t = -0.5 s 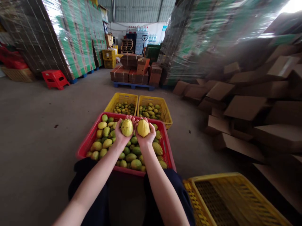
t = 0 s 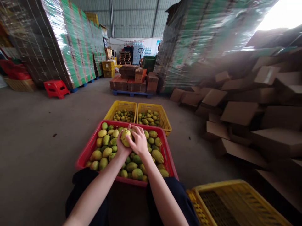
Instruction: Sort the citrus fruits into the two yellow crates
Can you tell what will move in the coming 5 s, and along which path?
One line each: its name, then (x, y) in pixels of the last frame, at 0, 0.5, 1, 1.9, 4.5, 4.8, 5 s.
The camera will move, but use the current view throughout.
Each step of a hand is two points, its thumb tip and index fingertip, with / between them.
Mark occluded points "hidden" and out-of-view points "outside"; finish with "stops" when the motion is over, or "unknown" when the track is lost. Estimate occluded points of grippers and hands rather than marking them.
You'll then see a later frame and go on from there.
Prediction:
yellow-green blemished citrus fruit: (126, 137) (126, 135) (144, 136) (145, 143) hidden hidden hidden
smooth yellow citrus fruit: (139, 135) (135, 134) (127, 134) (126, 141) (127, 160) (143, 131) (154, 113)
left hand: (124, 130)/(129, 124) (125, 129)/(130, 126) (121, 126)/(123, 124) (124, 125)/(125, 132) (126, 146)/(128, 143) unknown
right hand: (126, 136)/(128, 132) (130, 137)/(134, 125) (149, 127)/(144, 124) (147, 131)/(144, 137) (137, 170)/(136, 162) (143, 167)/(142, 159) (146, 165)/(145, 155)

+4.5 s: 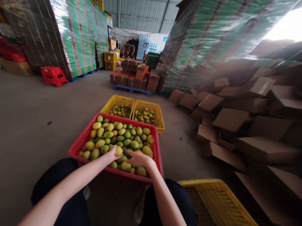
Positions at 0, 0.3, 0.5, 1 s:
smooth yellow citrus fruit: (118, 151) (137, 126) (149, 110) (149, 110)
right hand: (126, 161)/(126, 154) (133, 158)/(133, 152) (136, 157)/(137, 148) (129, 154)/(132, 151)

